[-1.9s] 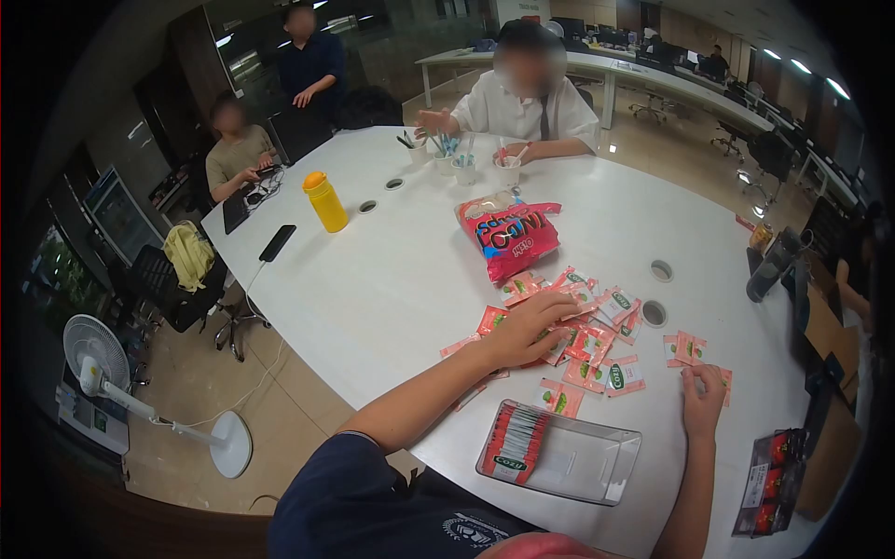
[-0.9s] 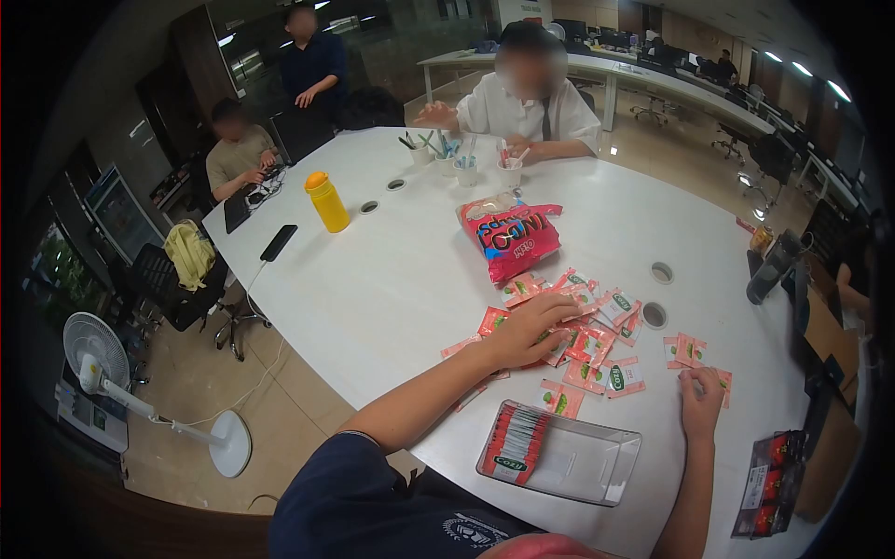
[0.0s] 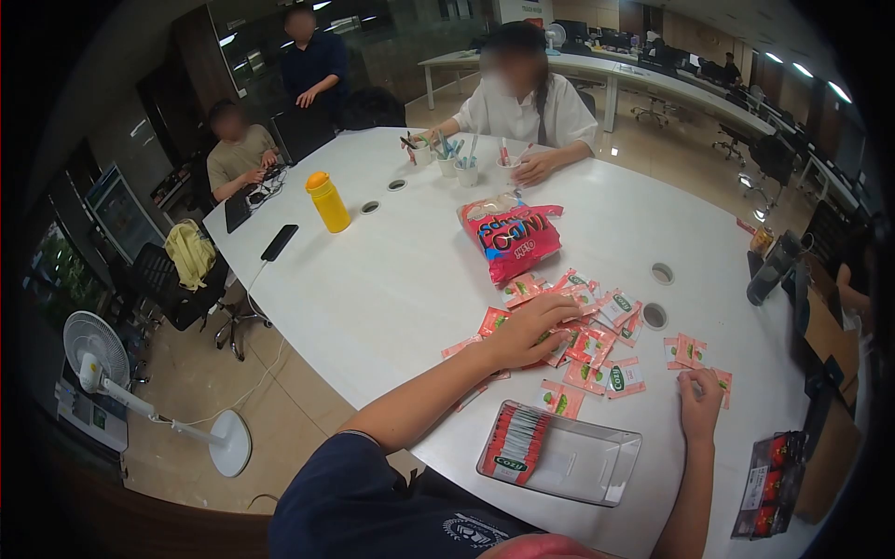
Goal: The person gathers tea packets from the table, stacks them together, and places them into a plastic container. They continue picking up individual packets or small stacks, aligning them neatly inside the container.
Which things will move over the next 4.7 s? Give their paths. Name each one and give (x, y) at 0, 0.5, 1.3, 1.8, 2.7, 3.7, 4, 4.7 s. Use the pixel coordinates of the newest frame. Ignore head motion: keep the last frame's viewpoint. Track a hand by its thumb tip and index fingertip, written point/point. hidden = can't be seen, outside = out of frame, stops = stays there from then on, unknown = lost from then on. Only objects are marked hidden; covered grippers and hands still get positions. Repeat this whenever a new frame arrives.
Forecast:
left hand: (565, 336)/(580, 314) (571, 340)/(582, 307) (569, 336)/(579, 305) (568, 335)/(576, 304) (567, 332)/(574, 303) (429, 374)/(419, 358) (461, 390)/(441, 377) (464, 372)/(459, 339)

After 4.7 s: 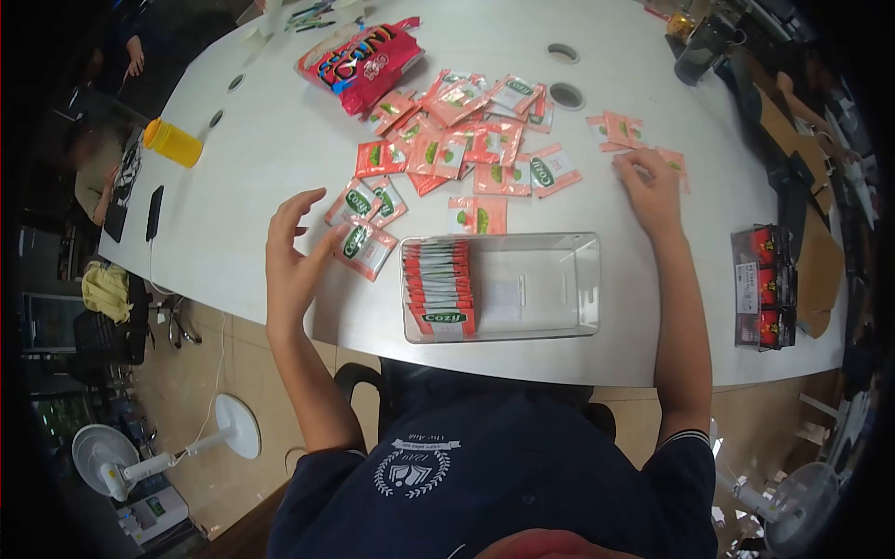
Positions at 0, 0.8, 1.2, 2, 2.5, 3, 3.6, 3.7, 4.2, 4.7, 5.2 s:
stack of red tea packets: hidden (499, 131) (382, 116) (419, 140) (431, 150) (434, 134) (415, 121) (400, 108) (314, 114) (356, 120) (381, 131)
left hand: (345, 230)/(326, 196) (424, 138)/(410, 101) (388, 96)/(384, 66) (396, 98)/(443, 95) (405, 98)/(466, 94) (461, 142)/(467, 117) (431, 116)/(429, 73) (394, 102)/(397, 63) (309, 103)/(308, 71) (371, 124)/(369, 86) (395, 158)/(389, 118)
right hand: (618, 161)/(620, 161) (517, 135)/(513, 128) (452, 153)/(434, 122) (506, 91)/(503, 96) (488, 134)/(480, 129) (469, 144)/(472, 112) (458, 165)/(477, 190) (479, 154)/(491, 172) (418, 130)/(402, 102) (424, 102)/(408, 89) (434, 140)/(431, 112)

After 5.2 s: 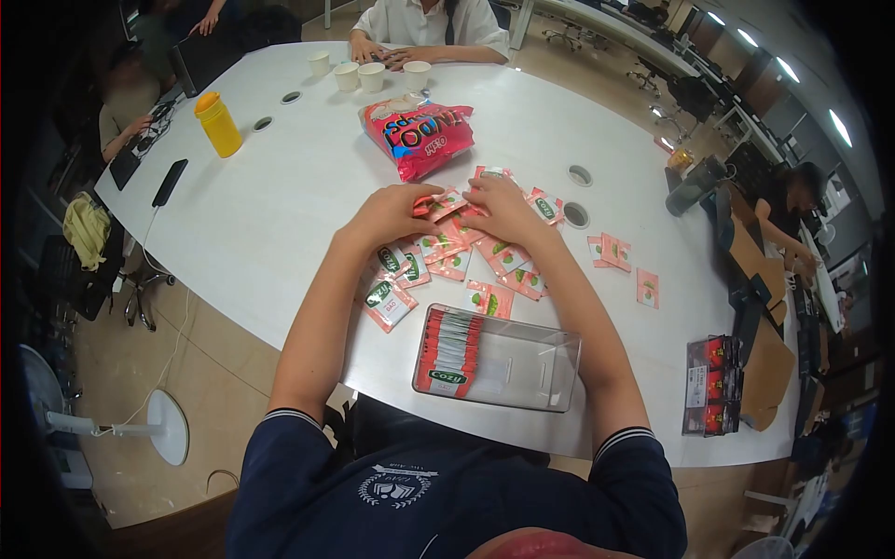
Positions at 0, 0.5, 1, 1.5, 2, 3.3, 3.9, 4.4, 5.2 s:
stack of red tea packets: (431, 205) (410, 175) (383, 159) (364, 162) (373, 165) (420, 183) (424, 189) (434, 185) (431, 196)
red strawberry tea packet: (408, 226) (408, 226) (408, 226) (408, 226) (425, 203) (424, 175) hidden hidden hidden
left hand: (437, 232)/(439, 195) (437, 208)/(430, 147) (388, 154)/(392, 121) (357, 147)/(367, 121) (351, 134)/(380, 127) (413, 200)/(440, 154) (417, 180)/(435, 155) (441, 189)/(448, 162) (435, 187)/(442, 159)
right hand: (465, 226)/(468, 201) (499, 186)/(501, 179) (426, 216)/(449, 227) (428, 225)/(410, 211) (418, 192)/(413, 181) (464, 139)/(463, 122) (526, 200)/(528, 198) (456, 189)/(465, 213) (533, 224)/(535, 206)

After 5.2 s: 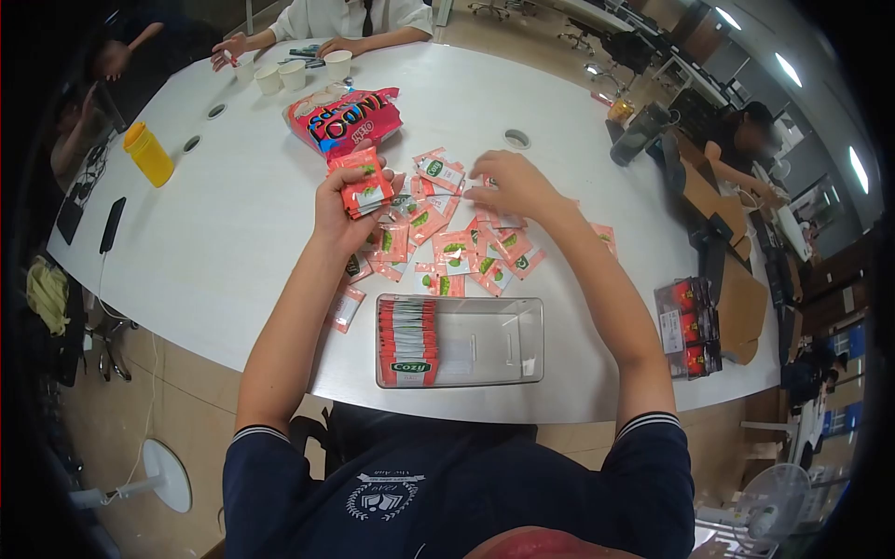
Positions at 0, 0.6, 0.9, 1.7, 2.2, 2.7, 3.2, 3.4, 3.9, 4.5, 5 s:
stack of red tea packets: (362, 184) (364, 188) (365, 190) (383, 202) (384, 191) (378, 195) (387, 201) (394, 200) (378, 189) (400, 180) (422, 187)
red Cozy tea packet: hidden hidden hidden hidden (509, 197) (509, 197) (532, 177) (530, 136) (379, 182) hidden hidden
left hand: (364, 174)/(368, 145) (368, 174)/(370, 144) (353, 157)/(367, 149) (363, 154)/(399, 152) (389, 192)/(403, 166) (366, 163)/(391, 148) (385, 167)/(398, 163) (403, 174)/(403, 162) (354, 159)/(381, 132) (347, 140)/(392, 126) (378, 148)/(421, 145)
right hand: (473, 195)/(473, 177) (465, 175)/(474, 175) (444, 196)/(444, 189) (440, 147)/(433, 157) (509, 176)/(513, 165) (516, 200)/(518, 188) (538, 163)/(539, 163) (534, 130)/(535, 132) (405, 216)/(418, 220) (381, 225)/(394, 132) (416, 218)/(429, 166)

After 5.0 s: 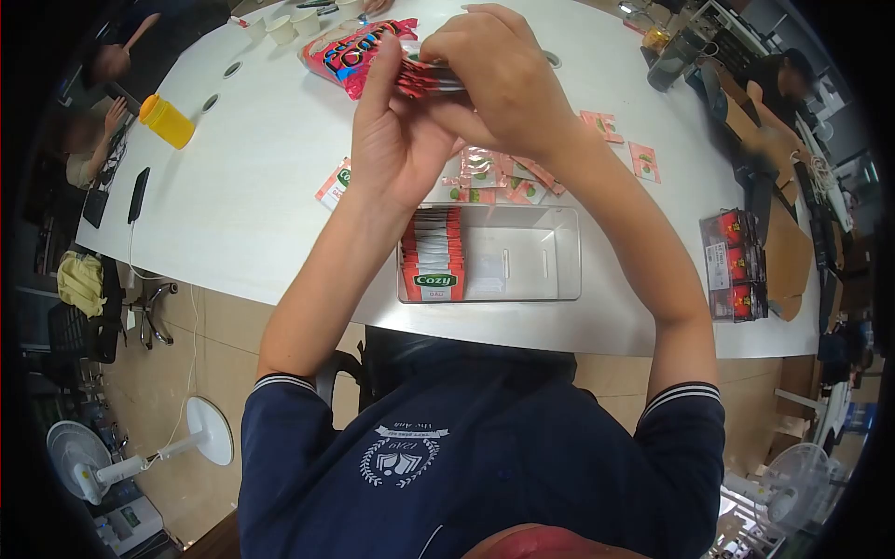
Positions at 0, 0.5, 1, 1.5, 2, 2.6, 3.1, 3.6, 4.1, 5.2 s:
stack of red tea packets: (427, 75) (457, 103) (488, 114) (444, 127) (434, 137) (446, 143) (430, 100) (454, 116) (461, 114) (519, 237)
red Cozy tea packet: hidden hidden (477, 110) (410, 82) (443, 106) (478, 64) (480, 72) hidden hidden hidden
left hand: (374, 41)/(422, 38) (437, 63)/(455, 83) (432, 63)/(508, 100) (385, 77)/(457, 58) (373, 137)/(455, 44) (417, 111)/(467, 46) (484, 118)/(438, 6) (421, 70)/(463, 41) (419, 45)/(460, 46) (401, 267)/(399, 222)
right hand: (424, 108)/(430, 50) (507, 60)/(470, 13) (524, 102)/(497, 94) (498, 180)/(474, 186) (464, 192)/(473, 139) (537, 120)/(533, 80) (515, 104)/(497, 82) (448, 143)/(491, 45) (453, 148)/(485, 49) (541, 213)/(534, 200)

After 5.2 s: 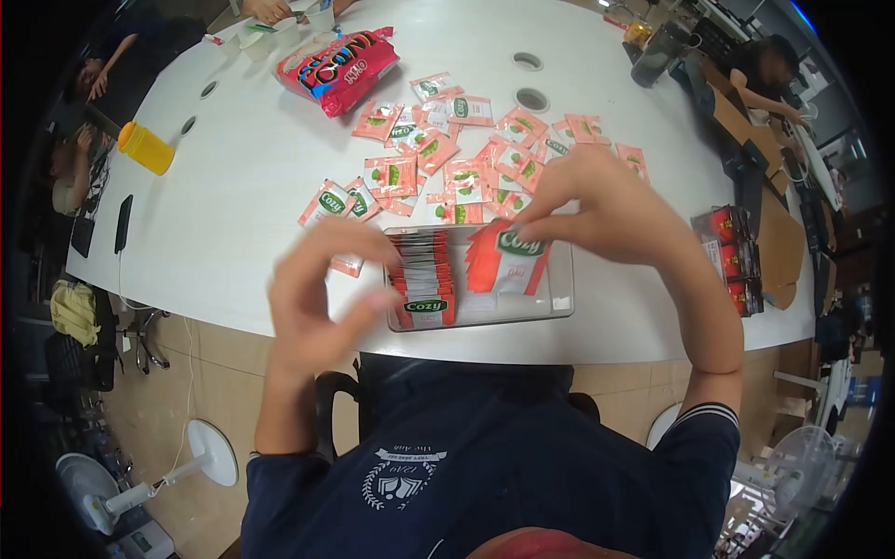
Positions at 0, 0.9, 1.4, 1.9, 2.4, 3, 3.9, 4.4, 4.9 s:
stack of red tea packets: (509, 259) (477, 253) stops
red Cozy tea packet: hidden hidden hidden hidden hidden hidden (513, 198) (507, 167) (525, 130)
left hand: (390, 307)/(383, 261) (490, 335)/(506, 299) (487, 330)/(515, 293) (478, 325)/(495, 297) (484, 328)/(498, 302) (487, 326)/(498, 302) (414, 129)/(406, 118) (358, 120)/(356, 94) (351, 121)/(350, 98)
right hand: (531, 236)/(523, 222) (502, 262)/(479, 213) (506, 275)/(482, 195) (489, 270)/(478, 196) (509, 276)/(496, 191) (520, 266)/(524, 259) (518, 171)/(506, 153) (517, 171)/(497, 152) (536, 138)/(534, 118)

